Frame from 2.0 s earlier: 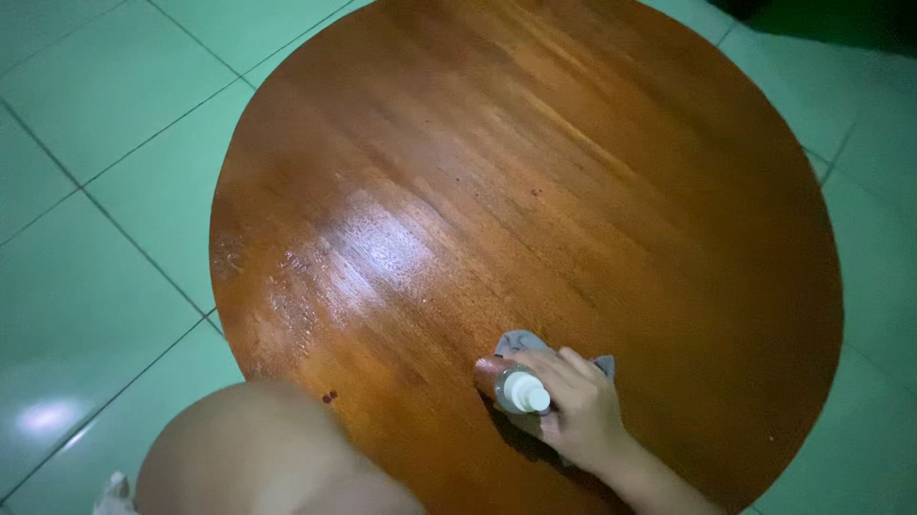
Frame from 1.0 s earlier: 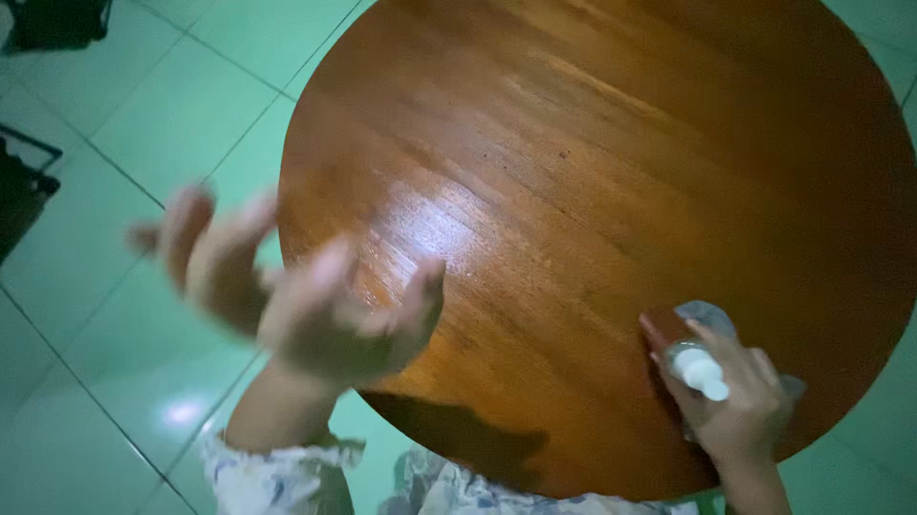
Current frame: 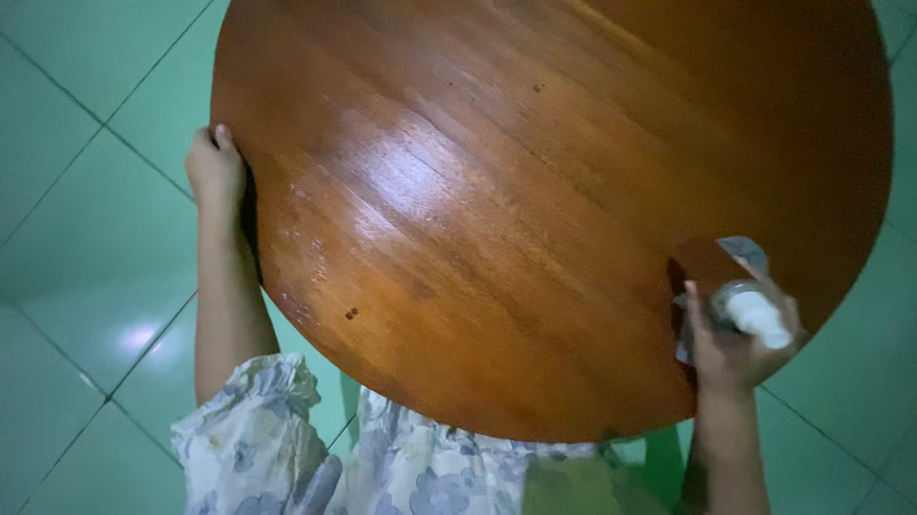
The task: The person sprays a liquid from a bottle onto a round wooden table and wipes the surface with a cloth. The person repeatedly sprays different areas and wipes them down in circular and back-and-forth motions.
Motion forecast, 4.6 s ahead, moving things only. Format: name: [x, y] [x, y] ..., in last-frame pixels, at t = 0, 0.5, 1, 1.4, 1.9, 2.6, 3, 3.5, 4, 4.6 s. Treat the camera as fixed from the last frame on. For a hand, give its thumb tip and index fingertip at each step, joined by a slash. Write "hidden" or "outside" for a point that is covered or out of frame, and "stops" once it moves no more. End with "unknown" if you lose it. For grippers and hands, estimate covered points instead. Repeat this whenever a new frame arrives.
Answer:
clear spray bottle with white nozzle: [735, 303] [682, 249] [394, 168] [390, 140] [364, 161] [340, 176] [383, 158] [336, 184] [359, 173] [438, 202]
gray cloth: [738, 266] [698, 209] [500, 182] [612, 152] [614, 161] [611, 157] [613, 150] [616, 165] [618, 160] [607, 153]
left hand: [218, 125]/[216, 131] [294, 150]/[249, 107] [433, 164]/[379, 109] [407, 159]/[395, 75] [409, 174]/[363, 99] [311, 140]/[321, 59] [400, 179]/[391, 104] [334, 169]/[318, 68] [402, 172]/[355, 85] [430, 204]/[458, 175]
right hand: [690, 293]/[728, 277] [640, 254]/[674, 215] [477, 189]/[474, 150] [585, 175]/[600, 147] [595, 179]/[602, 152] [594, 178]/[603, 155] [599, 173]/[607, 152] [599, 185]/[607, 162] [605, 181]/[613, 161] [603, 175]/[600, 149]

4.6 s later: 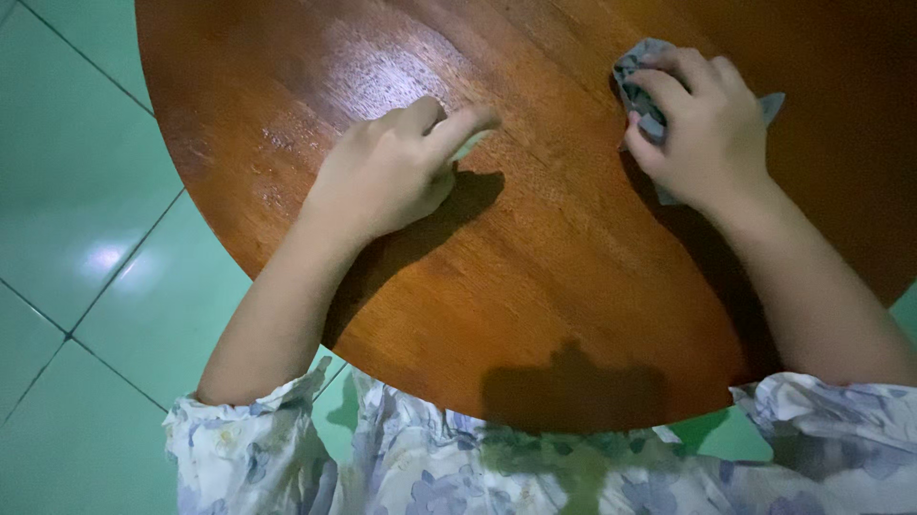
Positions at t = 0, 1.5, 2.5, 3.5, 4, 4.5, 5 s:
clear spray bottle with white nozzle: [458, 152] [329, 220] [314, 241] [315, 217] [320, 225] [307, 237] [261, 255]
gray cloth: [653, 94] [511, 183] [531, 234] [509, 204] [495, 195] [478, 177] [460, 174]
left hand: [448, 153]/[485, 118] [351, 227]/[329, 164] [342, 242]/[317, 183] [342, 220]/[314, 156] [348, 228]/[322, 162] [336, 236]/[303, 172] [301, 240]/[246, 191]
right hand: [644, 121]/[645, 89] [511, 226]/[500, 196] [521, 261]/[500, 245] [512, 228]/[483, 216] [495, 218]/[473, 208] [479, 200]/[458, 193] [452, 200]/[427, 186]

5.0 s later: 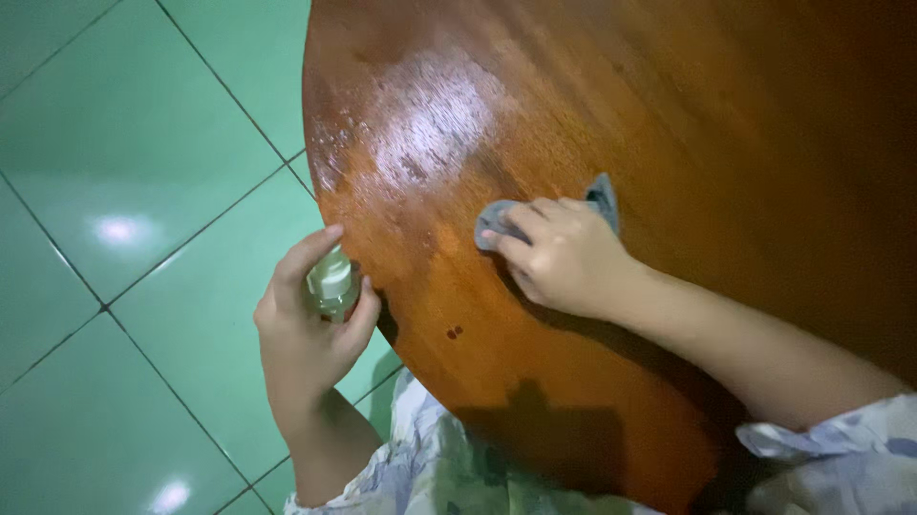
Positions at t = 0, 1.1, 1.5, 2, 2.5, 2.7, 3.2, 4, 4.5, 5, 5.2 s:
gray cloth: [521, 222] [492, 198] [480, 257] [467, 222] [465, 225] [425, 208] [417, 230] [399, 157] [404, 157] [652, 96] [586, 93]
left hand: [367, 274]/[328, 230] [356, 284]/[316, 244] [354, 283]/[317, 241] [358, 282]/[324, 239] [357, 279]/[327, 235] [358, 280]/[329, 235] [358, 285]/[328, 241] [356, 288]/[322, 247] [361, 288]/[328, 246] [363, 278]/[325, 235] [375, 284]/[342, 238]
right hand: [510, 245]/[489, 230] [482, 232]/[463, 216] [476, 274]/[458, 256] [466, 241]/[440, 225] [461, 257]/[437, 247] [422, 251]/[403, 234] [414, 271]/[396, 243] [396, 218]/[375, 200] [378, 207]/[362, 187] [613, 116]/[609, 96] [575, 103]/[570, 87]

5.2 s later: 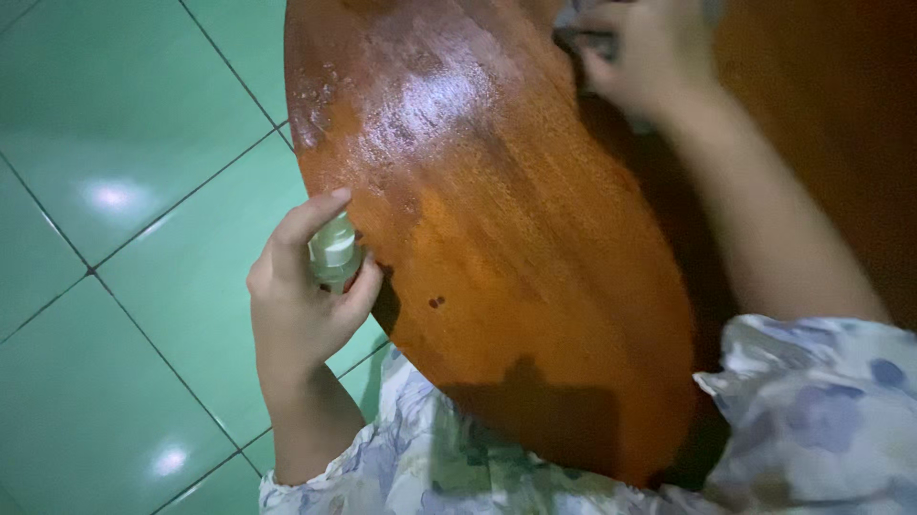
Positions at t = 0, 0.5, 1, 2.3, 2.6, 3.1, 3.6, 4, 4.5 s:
clear spray bottle with white nozzle: [334, 255] [343, 255] [341, 259] [338, 267] [340, 268] [332, 265] [345, 261] [364, 258] [369, 280]
gray cloth: [602, 36] [572, 11] [521, 21] [495, 144] [459, 230] [552, 152] [553, 154] [581, 159] [781, 299]
left hand: [368, 246]/[329, 195] [373, 248]/[336, 197] [370, 249]/[333, 201] [363, 262]/[331, 217] [366, 261]/[340, 215] [360, 257]/[329, 213] [370, 259]/[342, 215] [389, 259]/[367, 212] [399, 254]/[364, 256]
right hand: [589, 48]/[585, 28] [544, 53]/[526, 44] [487, 63]/[474, 52] [476, 194]/[464, 182] [450, 260]/[435, 244] [527, 197]/[513, 185] [540, 198]/[522, 177] [563, 204]/[544, 182] [750, 312]/[746, 287]

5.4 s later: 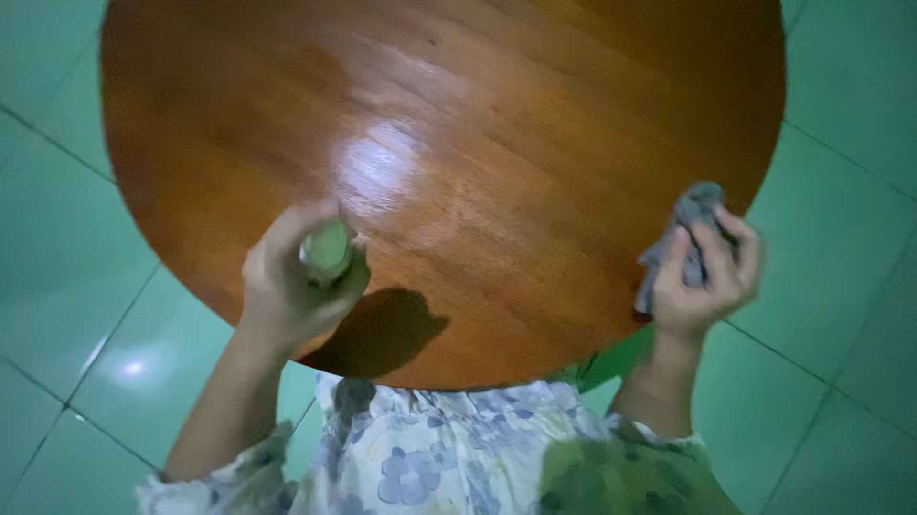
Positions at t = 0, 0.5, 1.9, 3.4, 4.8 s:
clear spray bottle with white nozzle: [325, 253] [460, 298] [599, 347] [529, 346] [630, 369]
gray cloth: [688, 246] [495, 263] [396, 288] [289, 285] [385, 180]
left hand: [361, 251]/[328, 207] [490, 315]/[457, 214] [400, 333]/[424, 279] [301, 330]/[301, 283] [409, 222]/[366, 143]
right hand: [677, 234]/[686, 226] [505, 305]/[509, 239] [592, 343]/[648, 259] [519, 344]/[519, 300] [596, 362]/[645, 328]

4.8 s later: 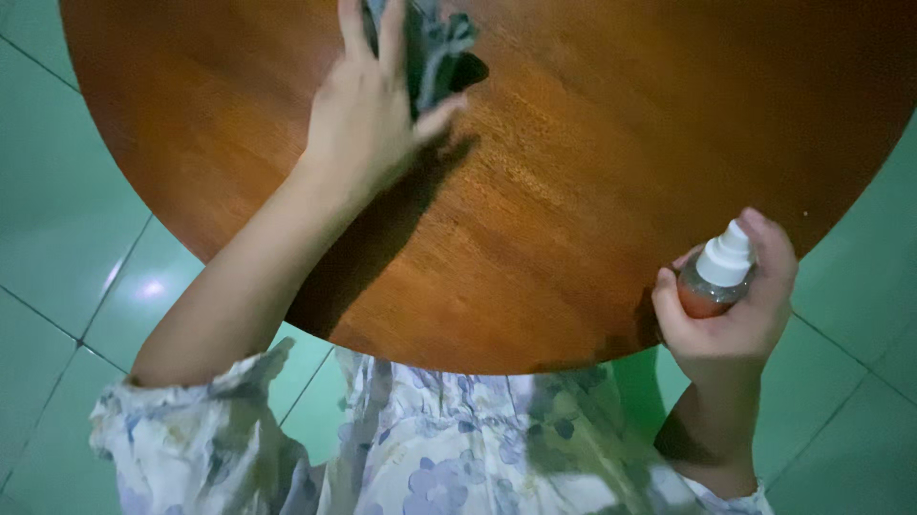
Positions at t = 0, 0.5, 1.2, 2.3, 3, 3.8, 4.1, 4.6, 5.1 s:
clear spray bottle with white nozzle: [715, 278] [714, 277] [683, 269] [684, 283] [689, 274] [684, 266] [680, 265] stops
gray cloth: [424, 50] [417, 108] [527, 111] [498, 214] [395, 209] [480, 258] [398, 181] [422, 211] [394, 217]
left hand: [451, 108]/outside [413, 160]/[418, 69] [492, 153]/[519, 126] [470, 238]/[512, 214] [389, 244]/[417, 215] [448, 290]/[479, 263] [403, 233]/[417, 208] [398, 260]/[426, 227] [385, 258]/[403, 227]
right hand: [668, 272]/[743, 227] [667, 266]/[744, 223] [641, 261]/[710, 221] [635, 274]/[716, 233] [636, 263]/[717, 227] [629, 258]/[711, 223] [629, 262]/[706, 225] stops

